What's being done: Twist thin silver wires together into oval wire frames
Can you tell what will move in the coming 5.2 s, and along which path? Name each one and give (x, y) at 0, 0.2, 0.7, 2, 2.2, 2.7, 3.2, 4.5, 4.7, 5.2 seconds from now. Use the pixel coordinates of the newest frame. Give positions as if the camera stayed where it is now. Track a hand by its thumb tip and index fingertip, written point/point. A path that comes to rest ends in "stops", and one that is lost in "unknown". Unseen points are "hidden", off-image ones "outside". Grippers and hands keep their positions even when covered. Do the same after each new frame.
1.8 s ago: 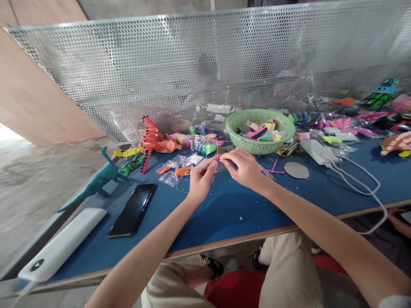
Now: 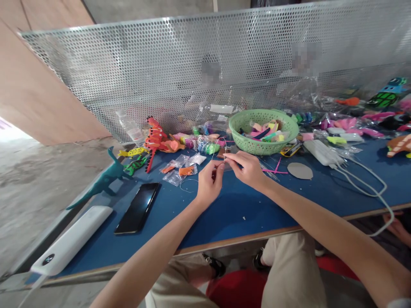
thin silver wire: (224, 160) (224, 160) (220, 155) (216, 160) (214, 159) (217, 158) (218, 157) (216, 165) stops
left hand: (224, 166)/(226, 167) (224, 167)/(227, 167) (216, 159)/(220, 159) (204, 157)/(204, 161) (202, 155)/(202, 160) (206, 152)/(204, 158) (208, 152)/(208, 158) (211, 156)/(212, 156) (211, 157)/(211, 159) (211, 157)/(209, 160)
right hand: (229, 162)/(223, 156) (229, 162)/(223, 156) (230, 160)/(223, 156) (239, 153)/(237, 140) (239, 155)/(231, 151) (232, 156)/(229, 158) (225, 157)/(223, 157) (223, 165)/(220, 165) (224, 163)/(220, 163) (225, 161)/(222, 162)

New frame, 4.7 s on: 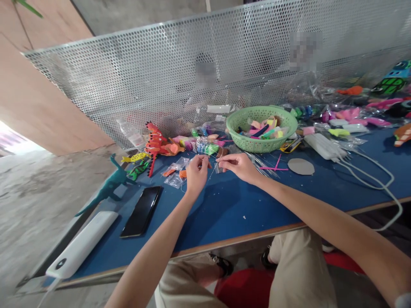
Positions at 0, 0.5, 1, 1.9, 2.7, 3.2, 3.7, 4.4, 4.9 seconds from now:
thin silver wire: (213, 166) (213, 166) (214, 165) (218, 158) (220, 161) (217, 163) (216, 164) (215, 161) (217, 163)
left hand: (208, 159)/(208, 160) (208, 158)/(206, 162) (208, 158)/(209, 160) (217, 163)/(217, 155) (218, 164)/(220, 164) (216, 164)/(218, 164) (213, 163)/(215, 168) (212, 162)/(213, 166) (214, 167)/(217, 167)

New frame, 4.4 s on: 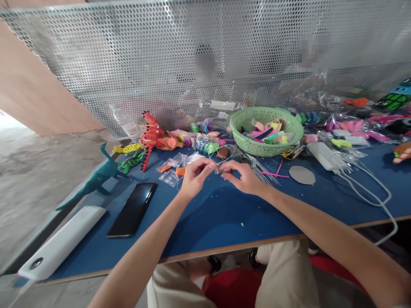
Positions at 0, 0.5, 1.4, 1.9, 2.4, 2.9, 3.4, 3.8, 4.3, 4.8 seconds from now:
thin silver wire: (218, 163) (220, 166) (220, 166) (220, 164) (226, 168) (228, 165) (228, 166) (229, 167) (228, 162) (226, 163)
left hand: (215, 165)/(216, 169) (217, 170)/(219, 170) (218, 170)/(220, 170) (216, 164)/(217, 167) (223, 173)/(224, 175) (223, 174)/(225, 173) (221, 176)/(224, 175) (222, 178)/(223, 179) (217, 172)/(218, 172) (225, 174)/(223, 176)
right hand: (223, 176)/(218, 171) (223, 174)/(221, 173) (223, 176)/(218, 172) (226, 172)/(221, 169) (230, 166)/(229, 162) (232, 163)/(223, 153) (233, 173)/(221, 154) (230, 176)/(221, 156) (245, 152)/(240, 146) (230, 163)/(225, 156)

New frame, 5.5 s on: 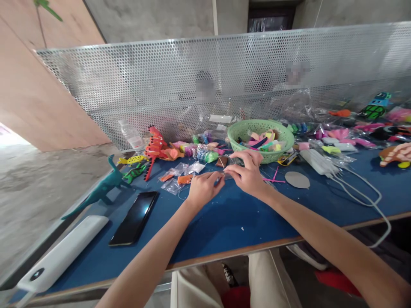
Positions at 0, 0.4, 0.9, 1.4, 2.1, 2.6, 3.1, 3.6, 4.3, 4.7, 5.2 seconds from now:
thin silver wire: (224, 170) (222, 172) (228, 171) (228, 172) (229, 172) (213, 168) (208, 164) (207, 164) (212, 166) stops
left hand: (221, 178)/(221, 179) (220, 177)/(219, 177) (218, 179)/(218, 180) (219, 180)/(220, 182) (220, 181)/(221, 183) (210, 172)/(211, 173) (206, 171)/(207, 172) (205, 170)/(205, 170) (207, 173)/(208, 172) (209, 173)/(210, 169) (208, 174)/(214, 167)
right hand: (228, 170)/(227, 171) (227, 174)/(224, 174) (232, 177)/(230, 149) (233, 175)/(226, 157) (234, 173)/(226, 160) (249, 218)/(230, 207) unknown

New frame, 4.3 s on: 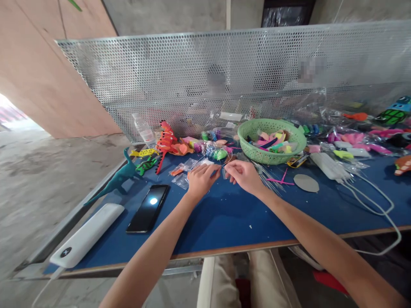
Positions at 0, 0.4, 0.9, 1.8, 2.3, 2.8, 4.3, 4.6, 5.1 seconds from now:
thin silver wire: (224, 164) (225, 164) (225, 167) (226, 167) (227, 167) (225, 166) (229, 169) stops
left hand: (218, 171)/(219, 169) (220, 171)/(221, 166) (219, 172)/(226, 165) (221, 172)/(225, 165) (226, 171)/(228, 169) (224, 168)/(227, 165) (228, 170)/(229, 176) (228, 170)/(229, 177) (229, 172)/(230, 171)
right hand: (227, 169)/(224, 172) (226, 173)/(226, 180) (226, 173)/(224, 178) (229, 176)/(225, 181) (231, 179)/(224, 179) (232, 173)/(224, 173) (229, 175)/(236, 186) (231, 173)/(236, 183) (233, 171)/(232, 182)

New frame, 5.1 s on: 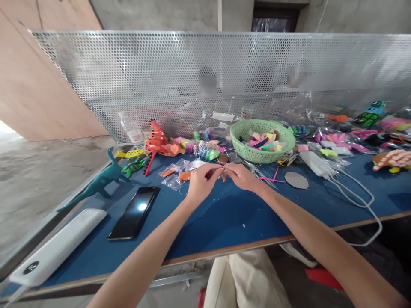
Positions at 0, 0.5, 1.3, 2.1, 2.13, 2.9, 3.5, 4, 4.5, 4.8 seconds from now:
left hand: (221, 170)/(222, 169) (221, 170)/(222, 173) (219, 167)/(219, 172) (221, 170)/(221, 177) (221, 170)/(221, 176) (219, 173)/(222, 172) (220, 176)/(223, 175) (218, 172)/(220, 171) (213, 165)/(212, 165) (214, 161)/(215, 165)
right hand: (225, 169)/(225, 180) (224, 170)/(224, 181) (225, 170)/(223, 174) (224, 171)/(224, 175) (224, 171)/(224, 175) (233, 162)/(227, 158) (230, 163)/(227, 159) (227, 166)/(226, 166) stops

